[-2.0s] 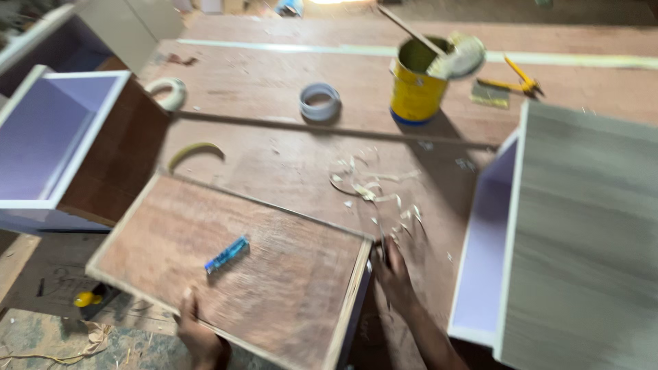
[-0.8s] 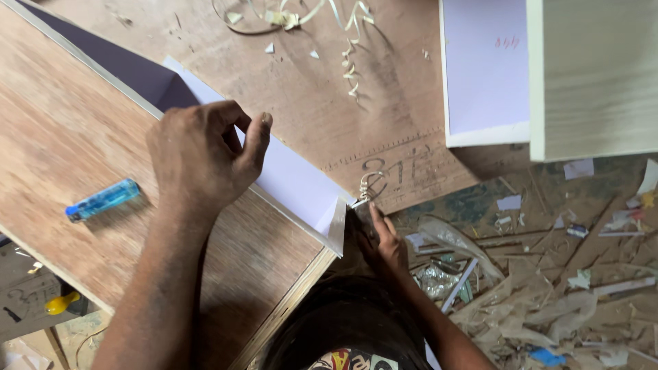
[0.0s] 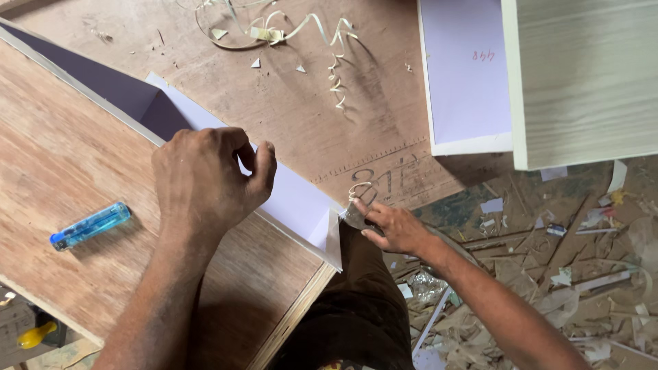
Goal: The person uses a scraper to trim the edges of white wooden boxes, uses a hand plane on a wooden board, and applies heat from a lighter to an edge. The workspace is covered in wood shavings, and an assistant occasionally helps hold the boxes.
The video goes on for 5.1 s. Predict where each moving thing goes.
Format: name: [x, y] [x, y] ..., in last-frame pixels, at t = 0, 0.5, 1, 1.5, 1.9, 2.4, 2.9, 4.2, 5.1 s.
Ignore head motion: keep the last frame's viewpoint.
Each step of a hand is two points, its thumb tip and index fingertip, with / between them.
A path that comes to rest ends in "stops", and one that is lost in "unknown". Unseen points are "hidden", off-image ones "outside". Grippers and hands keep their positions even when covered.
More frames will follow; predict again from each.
plywood box with white lining: [149, 216] [151, 208] [144, 194] [153, 189] [158, 193] [143, 193] [149, 189] [149, 205] [138, 219]
flat metal scraper blade: [357, 216] [356, 225] [362, 208] [355, 205] [354, 206] [344, 216] [351, 219] [341, 213] [312, 198]
left hand: [261, 147]/[248, 172] [262, 152]/[244, 173] [260, 147]/[244, 179] [283, 159]/[251, 189] [286, 162]/[253, 195] [288, 167]/[261, 196] [286, 166]/[261, 196] [308, 163]/[266, 193] [299, 172]/[281, 195]
right hand: [364, 238]/[354, 201] [368, 237]/[348, 207] [367, 224]/[356, 189] [363, 220]/[351, 186] [362, 221]/[347, 189] [356, 224]/[333, 202] [362, 236]/[351, 203] [347, 222]/[329, 191] [308, 201]/[300, 176]

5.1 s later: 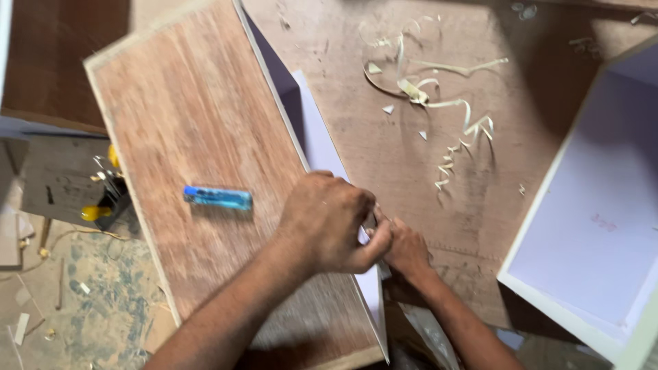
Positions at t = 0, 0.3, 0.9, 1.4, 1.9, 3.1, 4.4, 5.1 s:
plywood box with white lining: [231, 200] [230, 198] [240, 172] [234, 163] [234, 167] [234, 154] [229, 168] [238, 168]
flat metal scraper blade: [371, 223] [364, 220] [369, 211] [375, 211] [366, 196] [338, 167] [331, 166] [337, 157]
left hand: [375, 222]/[349, 232] [359, 224]/[344, 225] outside outside [222, 2]/outside outside [254, 1]/outside outside
right hand: [366, 224]/[370, 197] [357, 213]/[360, 194] [370, 229]/[371, 198] [371, 227]/[373, 199] [363, 213]/[364, 188] [331, 177]/[331, 157] [336, 173]/[334, 151] [323, 151]/[326, 133]

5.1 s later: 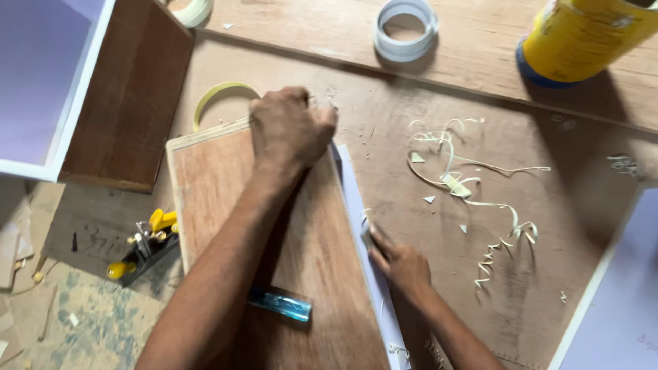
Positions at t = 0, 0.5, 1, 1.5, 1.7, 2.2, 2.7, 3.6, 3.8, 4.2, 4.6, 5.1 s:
plywood box with white lining: [283, 257] [276, 255] [271, 240] [272, 240] [269, 243] [272, 242] [274, 242] [273, 251] [271, 241] [262, 251] [267, 266] [247, 286]
flat metal scraper blade: [372, 239] [365, 223] [368, 233] [374, 232] [371, 231] [360, 205] [362, 217] [355, 197] [350, 161] [393, 180] [391, 311] [421, 291]
left hand: [323, 100]/[290, 93] [323, 112]/[302, 110] [318, 99]/[297, 98] [312, 97]/[298, 107] [319, 93]/[297, 101] [321, 109]/[294, 106] [317, 102]/[294, 102] [316, 106]/[289, 95] [311, 111]/[292, 102] [304, 105]/[282, 98] [297, 118]/[283, 101] [417, 201]/[404, 185]
right hand: [359, 232]/[362, 213] [365, 241]/[368, 220] [366, 247]/[371, 227] [368, 237]/[375, 217] [366, 237]/[371, 214] [357, 223]/[363, 202] [360, 220]/[364, 201] [348, 187]/[352, 169] [348, 176]/[350, 159] [379, 203]/[394, 172] [385, 330]/[400, 317] [408, 300]/[430, 270]

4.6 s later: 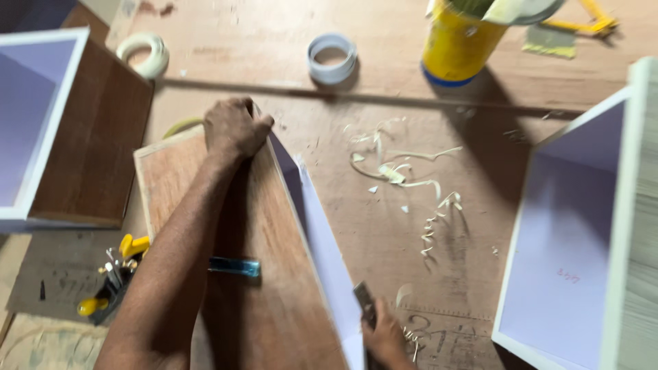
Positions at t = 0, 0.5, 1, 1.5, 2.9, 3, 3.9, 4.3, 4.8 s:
plywood box with white lining: [249, 252] [236, 247] [242, 222] [245, 214] [254, 204] [254, 201] [254, 200] [252, 202] [250, 210]
flat metal scraper blade: [365, 301] [386, 270] [375, 210] [378, 208] [382, 200] [379, 200] [375, 197] [382, 190] [383, 182]
left hand: [266, 124]/[254, 115] [359, 163]/[349, 155] [360, 157]/[347, 153] [359, 156]/[351, 160] [360, 162]/[349, 161] [362, 160]/[350, 159] [359, 159]/[348, 158] [356, 157]/[347, 160] [358, 163]/[351, 156]
right hand: [362, 320]/[375, 306] [376, 281]/[390, 249] [367, 224]/[373, 206] [371, 217]/[373, 200] [382, 215]/[385, 192] [379, 213]/[382, 192] [375, 210]/[376, 191] [380, 204]/[375, 186] [391, 191]/[376, 171]

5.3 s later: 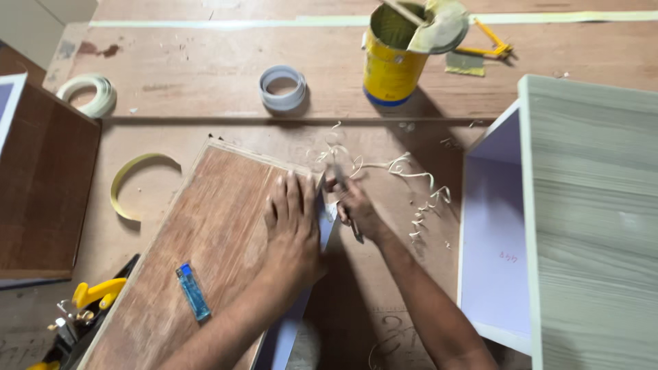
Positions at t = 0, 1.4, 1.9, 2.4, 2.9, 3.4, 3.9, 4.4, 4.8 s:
plywood box with white lining: [216, 265] [228, 284] [237, 276] [233, 272] [245, 271] [261, 272] [250, 269] [248, 273] [245, 275]
flat metal scraper blade: [344, 200] [371, 320] [366, 287] [362, 274] [371, 307] [367, 278] [373, 283] [368, 274] [371, 276]
left hand: [318, 249]/[308, 181] [324, 189]/[320, 195] [335, 183]/[323, 194] [328, 185]/[320, 194] [324, 189]/[316, 191] [329, 192]/[319, 192] [330, 190]/[323, 195] stops
right hand: [339, 188]/[330, 189] [371, 337]/[374, 305] [362, 303]/[361, 276] [358, 284]/[358, 262] [368, 319]/[369, 297] [363, 296]/[364, 275] [363, 292]/[362, 271] [363, 290]/[360, 271] [362, 284]/[361, 267]

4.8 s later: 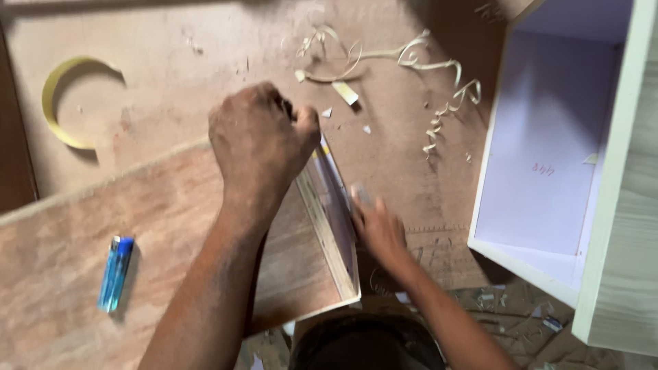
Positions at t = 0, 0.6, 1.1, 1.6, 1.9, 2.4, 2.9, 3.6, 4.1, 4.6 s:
plywood box with white lining: [185, 253] [175, 262] [177, 267] [179, 261] [172, 266] [177, 264] [192, 260] [158, 240] [147, 208] [164, 179]
flat metal scraper blade: [362, 198] [354, 185] [345, 176] [340, 150] [338, 155] [335, 139] [330, 138] [322, 120] [318, 125] [317, 120]
left hand: [293, 113]/[281, 124] [302, 109]/[285, 121] [297, 111]/[284, 125] [307, 118]/[294, 129] [310, 122]/[292, 135] [305, 131]/[292, 140] [292, 129]/[288, 142] [297, 125]/[283, 134] [296, 120]/[281, 124] [298, 131]/[287, 129]
right hand: [352, 209]/[350, 188] [341, 194]/[340, 174] [337, 179]/[334, 159] [336, 173]/[335, 154] [333, 172]/[333, 155] [328, 162]/[324, 143] [330, 152]/[321, 136] [341, 130]/[324, 131] stops

